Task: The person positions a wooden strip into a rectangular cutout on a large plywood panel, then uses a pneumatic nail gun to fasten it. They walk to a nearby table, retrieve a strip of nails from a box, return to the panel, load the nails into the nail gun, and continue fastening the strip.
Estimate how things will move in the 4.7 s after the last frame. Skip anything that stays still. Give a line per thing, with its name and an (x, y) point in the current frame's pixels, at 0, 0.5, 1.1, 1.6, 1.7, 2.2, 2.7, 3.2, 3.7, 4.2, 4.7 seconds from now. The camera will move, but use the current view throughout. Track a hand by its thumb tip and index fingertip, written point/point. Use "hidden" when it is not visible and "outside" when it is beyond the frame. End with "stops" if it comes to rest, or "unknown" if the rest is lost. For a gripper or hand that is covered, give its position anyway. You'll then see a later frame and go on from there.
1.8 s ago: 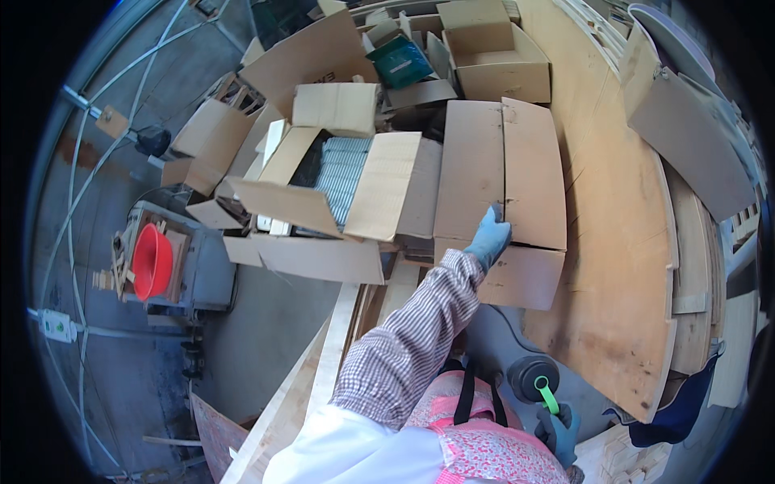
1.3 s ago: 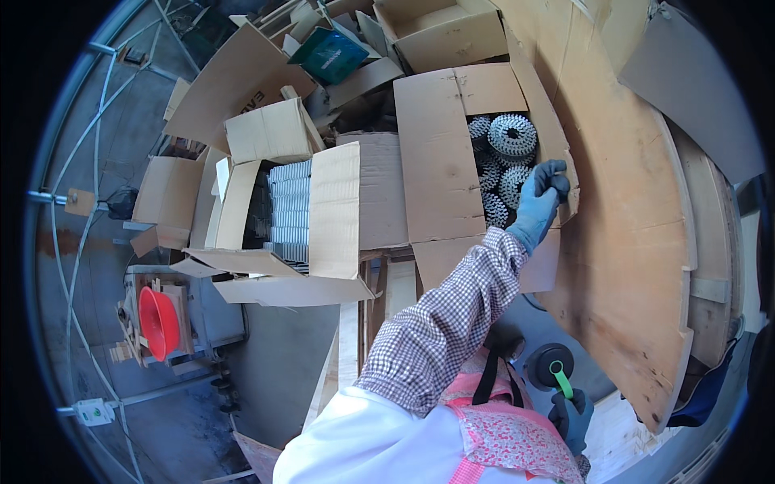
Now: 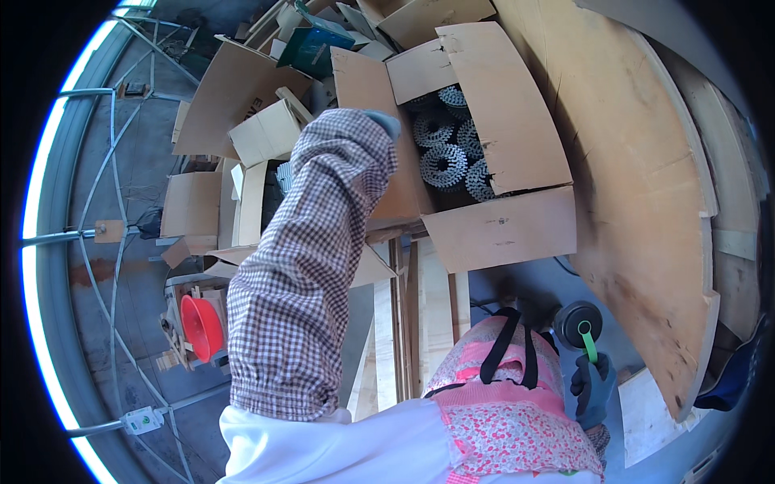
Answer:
water bottle with green loop: (574, 324) (565, 321) (576, 329) (566, 331) (565, 326) (572, 328) (584, 333) (588, 350) (583, 360) (548, 180) (418, 71)
pair of nail coils: hidden hidden hidden hidden hidden (435, 129) (450, 261) (438, 199) (435, 203) (408, 338) (402, 382)
left hand: (381, 137)/(387, 118) (402, 151)/(402, 141) (438, 141)/(431, 123) (442, 142)/(440, 131) (442, 144)/(440, 131) (442, 155)/(436, 129) (466, 278)/(426, 220) (459, 209)/(446, 193) (467, 213)/(457, 196) (423, 338)/(413, 334) (406, 375)/(391, 382)
right hand: (584, 358)/(586, 364) (576, 359)/(577, 361) (585, 369)/(585, 375) (581, 366)/(580, 371) (579, 364)/(579, 369) (586, 366)/(586, 369) (596, 366)/(598, 366) (597, 384)/(602, 385) (608, 405)/(609, 411) (670, 182)/(655, 146) outside

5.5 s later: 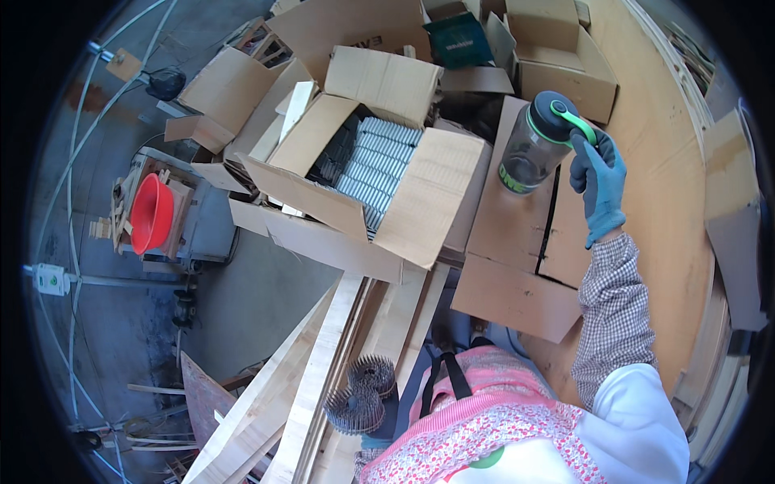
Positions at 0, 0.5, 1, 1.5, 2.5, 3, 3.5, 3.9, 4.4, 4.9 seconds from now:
cardboard box of nail coils: (530, 224) (530, 224) (544, 225) (549, 225) (540, 222) (540, 222) hidden hidden hidden hidden
pair of nail coils: (361, 396) (354, 389) (352, 387) hidden hidden hidden hidden outside outside outside
single nail coil: hidden hidden (582, 202) (586, 199) (502, 340) (423, 395) (452, 460) (446, 477) outside outside
right hand: (579, 135)/(577, 135) (546, 236)/(552, 217) (597, 253)/(611, 233) (584, 223)/(594, 197) (494, 350)/(517, 338) (421, 406)/(434, 383) (450, 458)/(454, 455) (445, 479)/(448, 475) outside outside

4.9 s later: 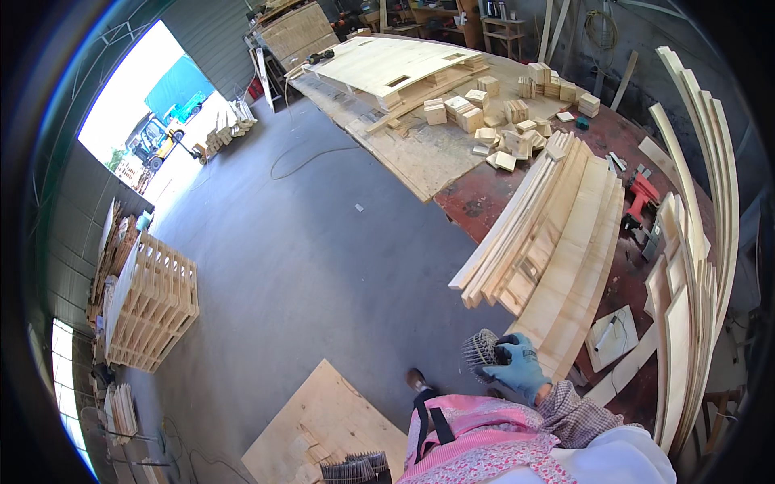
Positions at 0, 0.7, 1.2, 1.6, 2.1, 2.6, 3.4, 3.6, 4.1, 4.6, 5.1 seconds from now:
pair of nail coils: (355, 468) (284, 265) (405, 152) (455, 153) stops
single nail coil: (484, 355) (457, 254) (478, 186) (495, 184) (381, 107) (282, 135) (272, 111) (272, 106) (270, 101) (264, 101) (278, 95)
yellow rubber band: hidden hidden hidden hidden (387, 99) (282, 131) (273, 111) (275, 106) (264, 106) (261, 112) (265, 101)
left hand: (370, 437)/(359, 426) (281, 272)/(289, 269) (402, 172)/(408, 150) (450, 185)/(463, 174) (356, 120)/(370, 125) (281, 142)/(284, 142) (273, 112)/(266, 110) (274, 110)/(269, 108) (269, 104)/(268, 104) (260, 104)/(267, 101) (265, 95)/(280, 91)
right hand: (483, 373)/(496, 353) (457, 248)/(466, 255) (485, 180)/(485, 188) (497, 179)/(500, 184) (380, 103)/(384, 108) (289, 120)/(293, 118) (283, 106)/(284, 106) (284, 99)/(286, 101) (265, 103)/(267, 107) (267, 110)/(268, 112) (287, 89)/(289, 93)

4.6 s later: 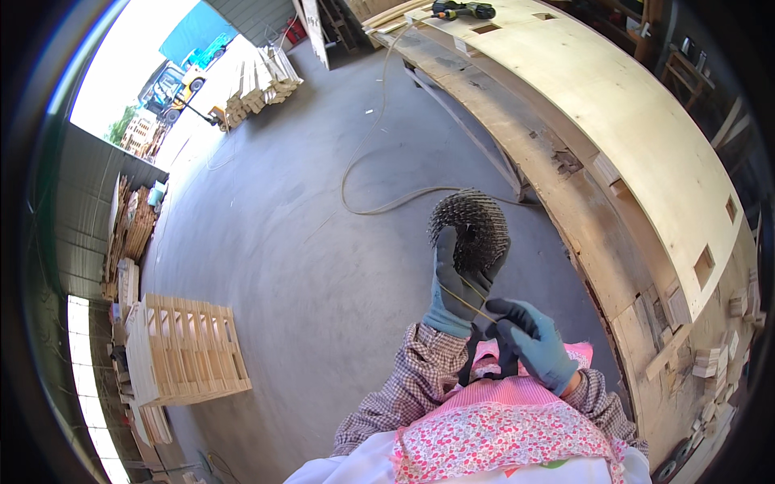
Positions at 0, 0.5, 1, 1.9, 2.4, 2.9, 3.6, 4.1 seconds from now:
single nail coil: (470, 230) (560, 264) (597, 281) (666, 388) (635, 451) (624, 344) (498, 180) (453, 84)
yellow rubber band: (467, 299) (503, 271) (557, 270) (623, 325) hidden hidden hidden hidden
left hand: (446, 229)/(472, 216) (501, 230)/(561, 234) (560, 229)/(602, 247) (628, 325)/(617, 317) (669, 356)/(672, 321) (563, 301)/(558, 294) (480, 190)/(474, 174) (443, 95)/(438, 95)
right hand: (509, 323)/(499, 303) (612, 282)/(589, 263) (636, 283)/(608, 258) (664, 409)/(667, 385) (629, 464)/(639, 443) (643, 351)/(639, 324) (534, 171)/(497, 165) (478, 60)/(449, 81)

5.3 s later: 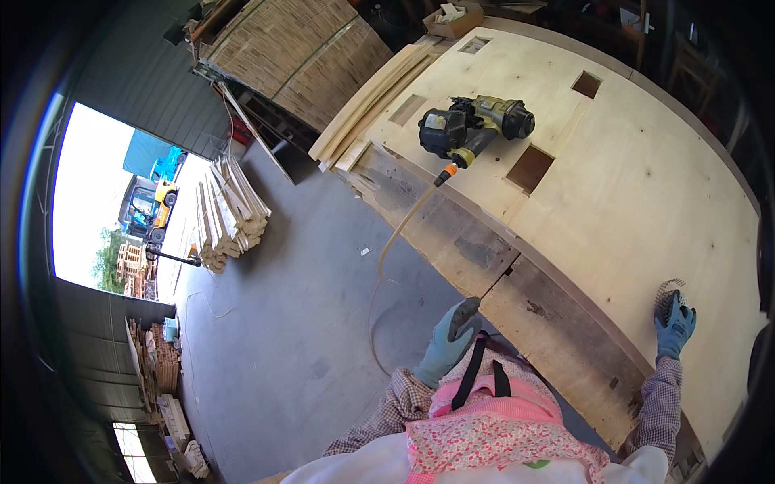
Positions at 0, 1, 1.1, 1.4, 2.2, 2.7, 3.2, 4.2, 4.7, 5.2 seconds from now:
olive and black pneumatic nail gun: (475, 127) (486, 133) (484, 135) (486, 142) (490, 147) (490, 149) (490, 151) (487, 149) stops
left hand: (474, 330)/(472, 301) (455, 149)/(445, 130) (454, 150)/(445, 131) (450, 120)/(437, 119) (472, 129)/(466, 121) (473, 129)/(468, 121) (473, 129)/(472, 123) (469, 128)/(467, 119) (473, 115)/(468, 120) (443, 137)/(441, 122)
right hand: (665, 314)/(681, 291) (495, 160)/(501, 166) (497, 162)/(503, 168) (491, 163)/(502, 169) (485, 164)/(496, 170) stops

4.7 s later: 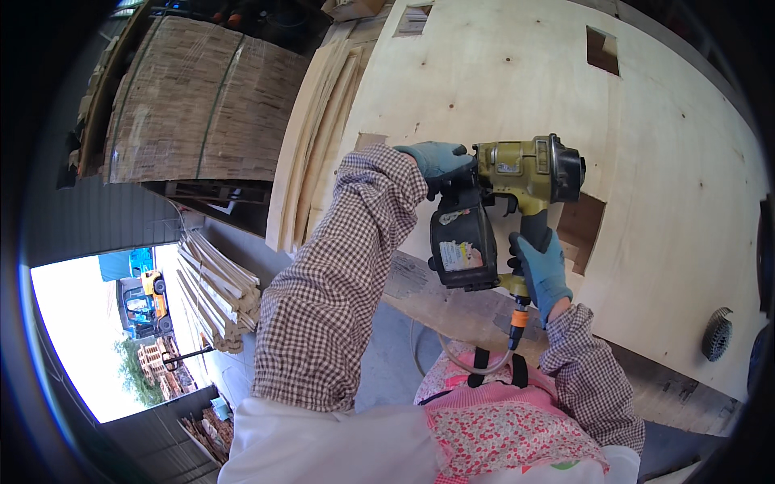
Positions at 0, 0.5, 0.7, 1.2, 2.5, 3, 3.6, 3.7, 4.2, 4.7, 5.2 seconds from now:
single nail coil: (717, 336) (717, 336) (717, 336) (717, 336) (481, 236) (474, 222) (468, 229) (469, 228) (461, 234) (471, 245) (471, 247)
olive and black pneumatic nail gun: (504, 200) (502, 200) (506, 199) (486, 194) (509, 194) stops
left hand: (471, 155)/(460, 157) (445, 222)/(431, 191) (464, 237)/(444, 198) (435, 196)/(422, 185) (403, 258)/(405, 235) (435, 194)/(450, 188) (444, 172)/(447, 167) (447, 172)/(449, 168) (452, 179)/(446, 164) (466, 226)/(472, 201) (476, 206)/(479, 191)
right hand: (516, 236)/(526, 233) (512, 236)/(524, 231) (551, 257)/(568, 239) (697, 359)/(714, 352) (487, 273)/(493, 231) (491, 253)/(503, 224) (468, 242)/(488, 241) (468, 242)/(495, 235) (470, 249)/(474, 220) (471, 225)/(482, 215) (471, 228)/(482, 217)

